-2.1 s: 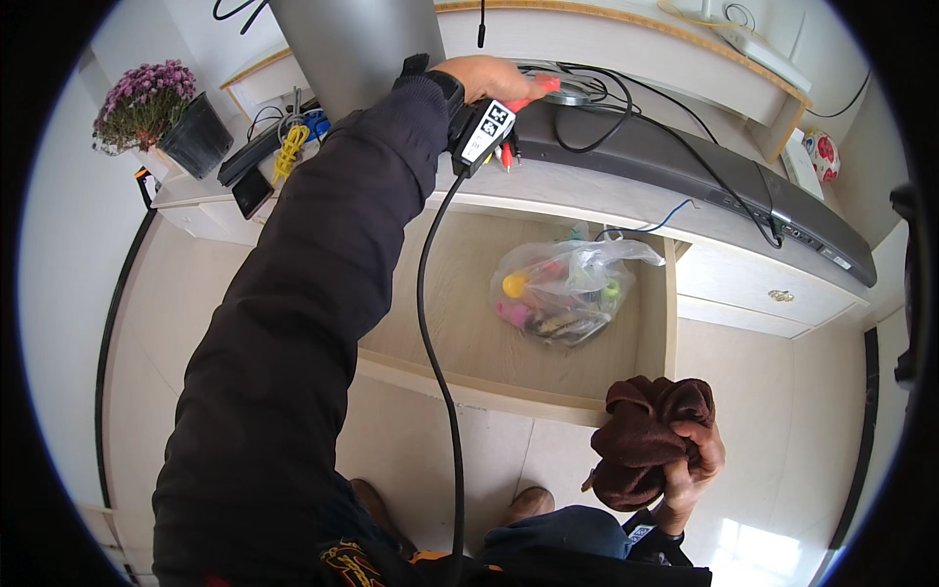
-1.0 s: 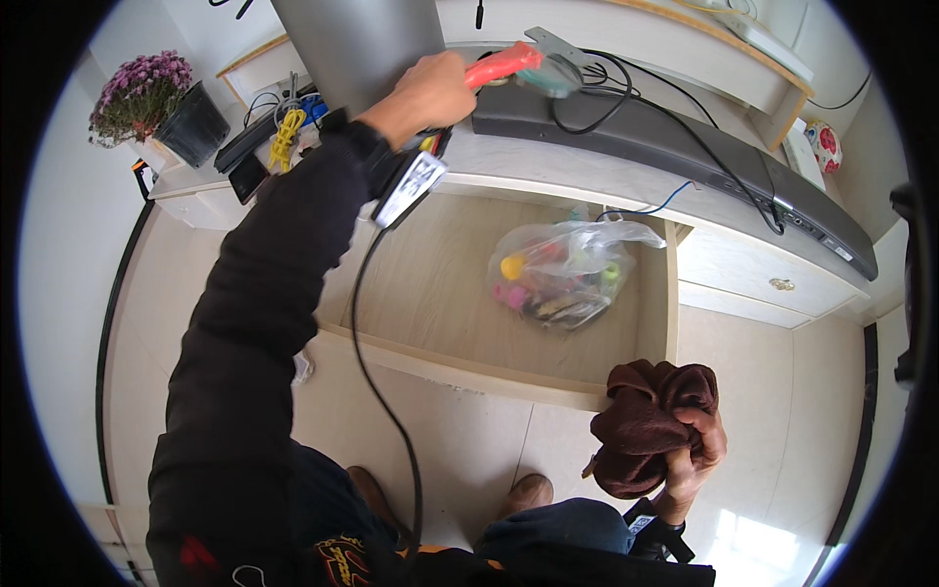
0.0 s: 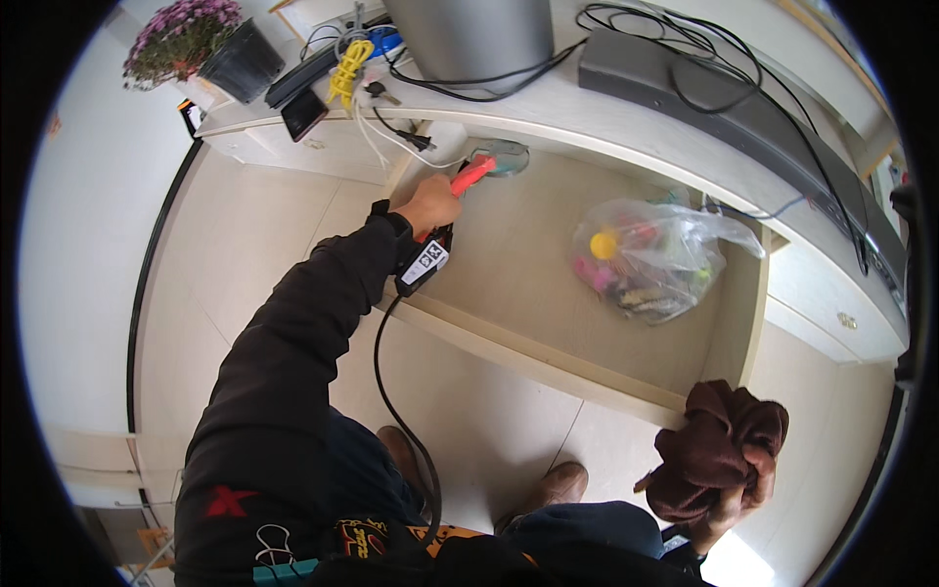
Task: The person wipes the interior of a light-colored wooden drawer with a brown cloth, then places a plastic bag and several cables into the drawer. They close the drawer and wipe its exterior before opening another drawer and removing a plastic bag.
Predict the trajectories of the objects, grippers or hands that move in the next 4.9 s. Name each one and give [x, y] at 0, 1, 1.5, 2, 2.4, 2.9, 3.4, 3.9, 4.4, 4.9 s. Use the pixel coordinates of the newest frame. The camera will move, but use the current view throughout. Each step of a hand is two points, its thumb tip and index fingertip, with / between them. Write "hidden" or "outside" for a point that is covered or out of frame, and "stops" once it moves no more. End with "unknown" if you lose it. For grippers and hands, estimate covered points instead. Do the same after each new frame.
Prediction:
bundle of cables with blue and white reel: [362, 59] [365, 49] [363, 54] [332, 50] [321, 53] [335, 75] [316, 100] [289, 97] [364, 133] [463, 223]
left hand: [451, 206]/[444, 199] [375, 69]/[342, 66] [381, 81]/[349, 81] [340, 64]/[331, 72] [327, 62]/[323, 62] [336, 98]/[332, 97] [310, 124]/[307, 117] [259, 93]/[258, 83] [328, 127]/[339, 106] [455, 244]/[453, 219]

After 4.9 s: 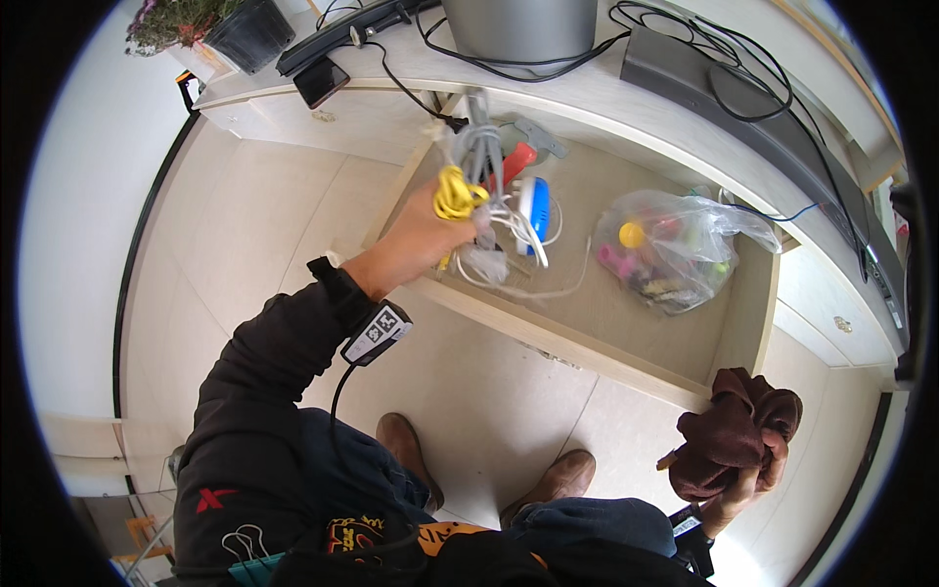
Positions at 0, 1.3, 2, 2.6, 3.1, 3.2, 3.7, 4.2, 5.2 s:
bundle of cables with blue and white reel: [491, 203] [519, 246] stops
small black stand with round metal end: hidden [367, 23] [384, 22] [340, 24] [564, 198] [583, 206] [575, 209] stops
black smartphone: [309, 78] [309, 78] [309, 78] [309, 78] [309, 78] [309, 78] [309, 78] [318, 68] [425, 45]
left hand: [485, 224]/[482, 198] [349, 98]/[356, 118] [368, 41]/[365, 18] [344, 34]/[327, 31] [524, 213]/[517, 203] [560, 215]/[540, 205] [333, 77]/[328, 82] [322, 80]/[335, 82] [359, 69]/[368, 63]
right hand: [748, 456]/[760, 438] [758, 446]/[769, 424] [757, 445]/[768, 426] [761, 458]/[773, 438] [759, 452]/[767, 433] [759, 450]/[766, 431] [764, 442]/[767, 423] [766, 440]/[765, 423] [775, 435]/[771, 420]

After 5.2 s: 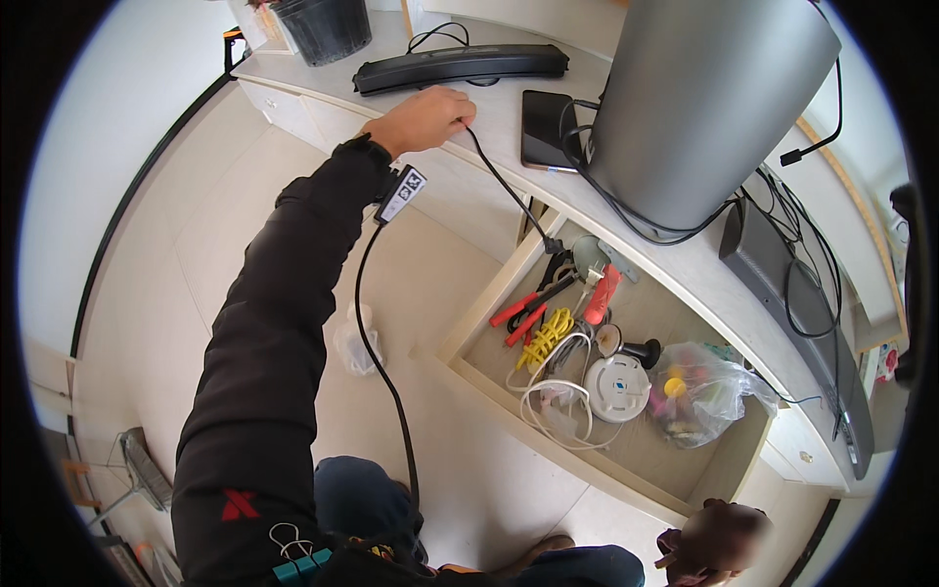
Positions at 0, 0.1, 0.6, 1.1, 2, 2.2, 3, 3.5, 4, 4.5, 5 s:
long black corded laminator: [461, 65] [461, 65] [464, 67] [424, 91] [815, 341] [702, 407] [630, 434] [617, 424] stops
small white plastic bag: [357, 345] [357, 345] [357, 345] [357, 345] [357, 345] [357, 345] [357, 345] [357, 345] [357, 345] [368, 354] [553, 276]
left hand: [455, 122]/[467, 119] [462, 105]/[466, 98] [454, 93]/[446, 49] [421, 119]/[401, 90] unknown
right hand: [735, 544]/[734, 532] [734, 534]/[739, 522] [720, 545]/[742, 532] [733, 541]/[737, 529] [719, 539]/[732, 521] [718, 539]/[731, 521] [710, 551]/[727, 533] [715, 551]/[729, 535] unknown

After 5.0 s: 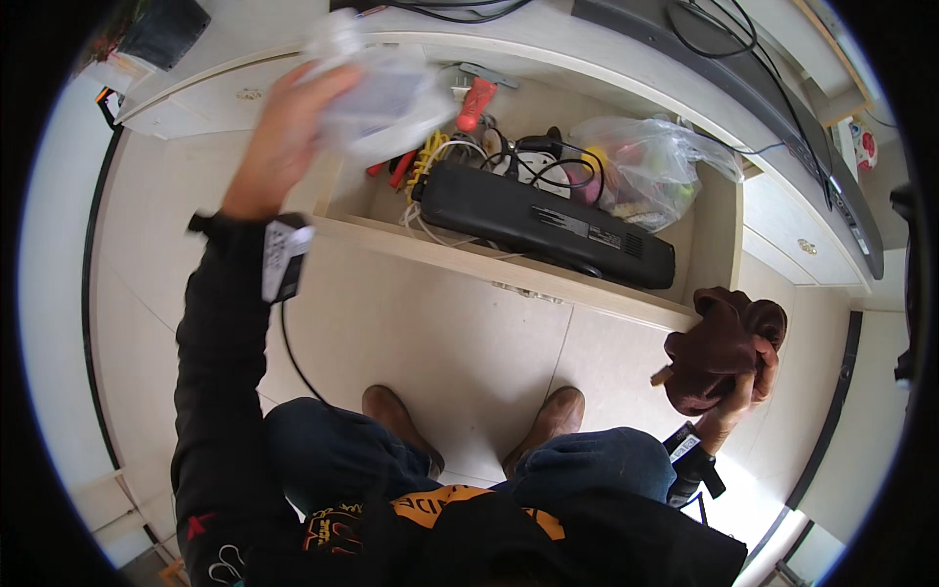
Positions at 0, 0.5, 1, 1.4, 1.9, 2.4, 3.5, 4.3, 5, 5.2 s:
brown cloth: [719, 346] [717, 333] [700, 307] [682, 330] [686, 311] [598, 173] [711, 226] [804, 256] [821, 277] [773, 268]
small white plastic bag: [377, 97] [547, 117] hidden hidden hidden hidden hidden hidden hidden hidden
wide light wooden drawer: [540, 191] [538, 192] [555, 170] [556, 151] [555, 148] [672, 181] stops
left hand: [340, 78]/[328, 70] [425, 277]/[459, 183] [453, 178]/[427, 89] [471, 119]/[439, 66] [475, 107]/[467, 63] [428, 348]/[437, 327] [739, 198]/[786, 208] [715, 181]/[744, 185] [719, 184]/[738, 185] [722, 184]/[740, 186]
right hand: [742, 364]/[753, 341] [738, 348]/[754, 323] [715, 328]/[731, 311] [701, 340]/[711, 320] [715, 315]/[734, 295] [580, 197]/[601, 168] [721, 236]/[742, 241] [809, 262]/[823, 270] [828, 285]/[832, 286] [789, 278]/[789, 278]

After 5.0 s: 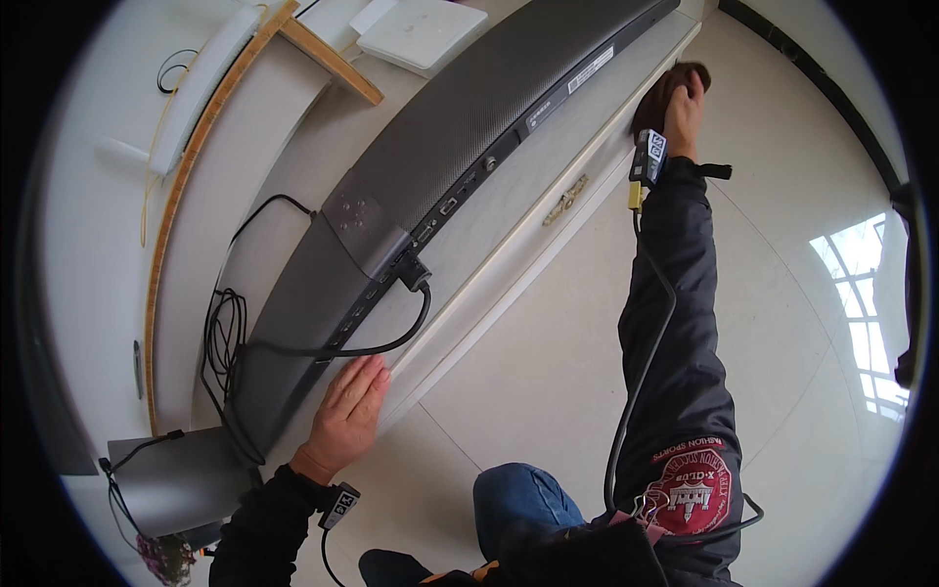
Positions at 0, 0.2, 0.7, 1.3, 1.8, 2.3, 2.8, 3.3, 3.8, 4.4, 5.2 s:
brown cloth: [665, 94] [626, 166] [671, 105] [569, 245] [588, 260] [651, 157] [472, 344] [529, 255] [414, 368] [403, 388] [320, 499]
left hand: [379, 395]/[386, 373] [378, 394]/[386, 372] [376, 399]/[384, 376] [366, 396]/[378, 372] [364, 396]/[380, 365] [377, 401]/[387, 385] [353, 397]/[369, 373] [309, 503]/[309, 489] [319, 567]/[318, 557] [345, 580]/[338, 576] outside
right hand: [679, 89]/[685, 74] [647, 149]/[651, 140] [686, 90]/[684, 83] [572, 244]/[587, 222] [611, 240]/[611, 217] [649, 136]/[650, 132] [462, 345]/[488, 317] [545, 236]/[531, 220] [410, 367]/[432, 339] [398, 368]/[384, 373] [324, 496]/[304, 481]

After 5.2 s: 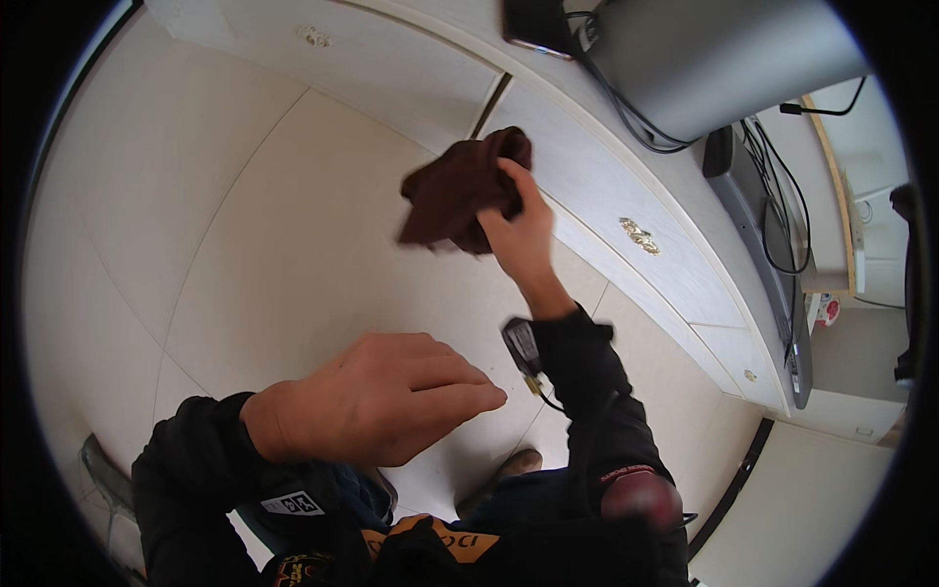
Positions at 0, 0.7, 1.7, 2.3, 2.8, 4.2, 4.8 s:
brown cloth: [462, 191] [651, 211] [647, 208] [661, 232] [691, 278] [647, 239] [656, 261]
left hand: [459, 410]/[495, 398] [534, 411]/[563, 405] [545, 443]/[563, 436] [533, 459]/[556, 455] [526, 443]/[551, 441] [313, 88]/[319, 77] [337, 42]/[343, 48]
right hand: [490, 205]/[503, 164] [671, 229]/[683, 189] [662, 219]/[667, 179] [661, 223]/[667, 197] [695, 285]/[714, 254] [656, 237]/[678, 211] [674, 239]/[705, 234]

